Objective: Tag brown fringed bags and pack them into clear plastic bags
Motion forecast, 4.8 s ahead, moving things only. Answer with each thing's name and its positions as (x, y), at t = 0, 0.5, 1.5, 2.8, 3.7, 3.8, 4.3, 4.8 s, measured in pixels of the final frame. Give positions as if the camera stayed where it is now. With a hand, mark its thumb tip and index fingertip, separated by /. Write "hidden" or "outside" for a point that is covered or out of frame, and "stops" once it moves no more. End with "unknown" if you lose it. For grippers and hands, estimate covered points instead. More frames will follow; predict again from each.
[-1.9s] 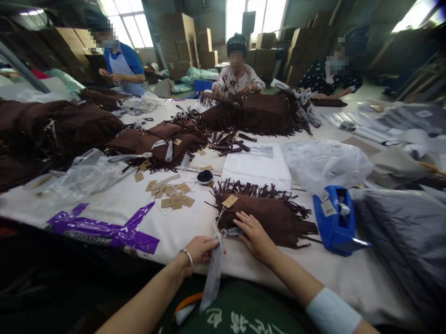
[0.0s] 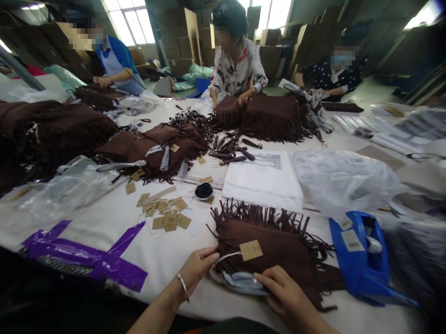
brown fringed bag with tag: (268, 255) (270, 262) (270, 267) (270, 264) (270, 265) (271, 262) (260, 264) (261, 263)
left hand: (222, 255)/(227, 248) (215, 221)/(222, 219) (220, 225)/(221, 221) (283, 311)/(307, 292) (290, 302)/(317, 292) (292, 306)/(318, 295) (226, 235)/(224, 227) (225, 213)/(227, 225)
right hand: (272, 292)/(255, 276) (271, 299)/(254, 287) (271, 300)/(254, 287) (351, 326)/(336, 301) (358, 287)/(318, 266) (362, 279)/(320, 256) (282, 280)/(280, 247) (310, 235)/(295, 242)

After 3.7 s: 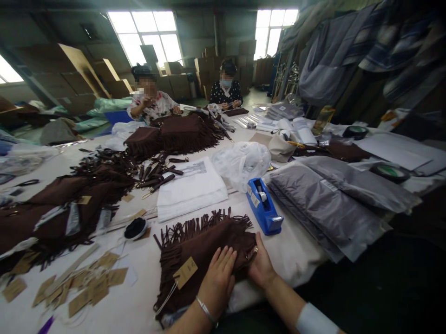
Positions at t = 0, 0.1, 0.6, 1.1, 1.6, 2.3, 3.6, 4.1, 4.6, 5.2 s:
brown fringed bag with tag: (203, 260) (204, 256) (193, 264) (196, 262) (194, 250) (193, 265) (194, 252) hidden hidden (191, 253)
left hand: (227, 277)/(239, 254) (229, 279)/(240, 257) (156, 262)/(157, 255) (157, 240)/(165, 250) (184, 217)/(192, 226) (187, 293)/(197, 277) (131, 230)/(133, 229) (183, 197)/(181, 196) (178, 197)/(179, 199) (169, 212)/(168, 217)
right hand: (256, 233)/(236, 235) (256, 225)/(236, 226) (212, 265)/(209, 239) (228, 215)/(224, 226) (207, 209)/(202, 224) (222, 245)/(210, 251) (175, 287)/(159, 271) unknown

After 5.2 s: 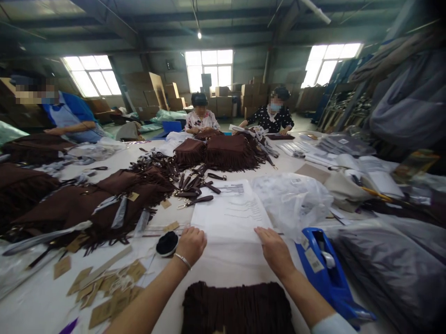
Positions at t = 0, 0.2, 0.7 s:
clear plastic bag: (229, 221) (232, 225) (234, 230)
right hand: (268, 241)/(255, 230) (281, 251)/(266, 235) (284, 259)/(276, 239)

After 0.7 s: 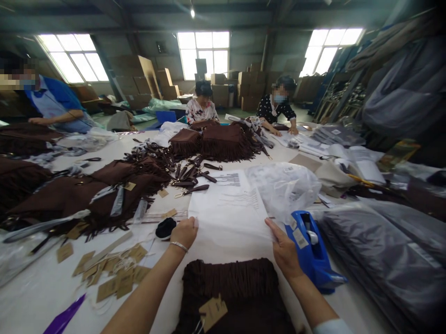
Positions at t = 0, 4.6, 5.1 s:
clear plastic bag: (229, 215) outside outside

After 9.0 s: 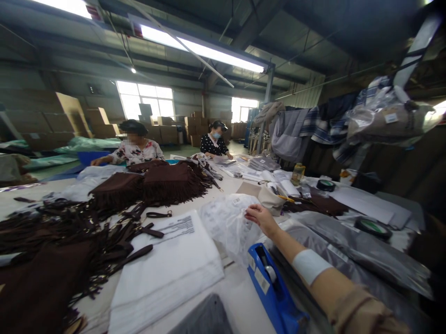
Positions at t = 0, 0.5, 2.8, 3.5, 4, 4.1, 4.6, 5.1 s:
brown fringed bag with tag: (206, 319) (206, 319) (206, 319) (206, 319) (206, 319) (206, 319) outside outside
clear plastic bag: (206, 318) (206, 318) outside outside outside outside outside outside
small white desiccant packet: (246, 213) outside hidden hidden hidden hidden hidden hidden
right hand: (247, 210)/(249, 211) outside outside unknown

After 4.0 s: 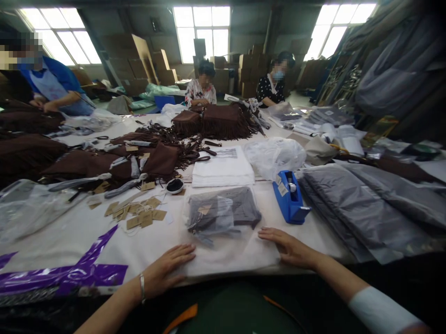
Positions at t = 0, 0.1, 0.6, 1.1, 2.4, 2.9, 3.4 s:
brown fringed bag with tag: (223, 210) (223, 210) (227, 230) stops
clear plastic bag: (223, 225) (223, 226) (226, 232) (231, 232) (228, 232) (229, 231) (232, 229)
piece of clear tape: hidden hidden hidden hidden (306, 211) (234, 210) (240, 213)
left hand: (182, 274)/(196, 255) (186, 282)/(196, 254) (182, 234)/(182, 238) (218, 224)/(218, 225) stops
right hand: (277, 254)/(261, 240) (270, 253)/(260, 243) (269, 232)/(266, 236) (267, 230)/(268, 238) (312, 213)/(320, 202) (244, 229)/(235, 207) (244, 219)/(241, 196)

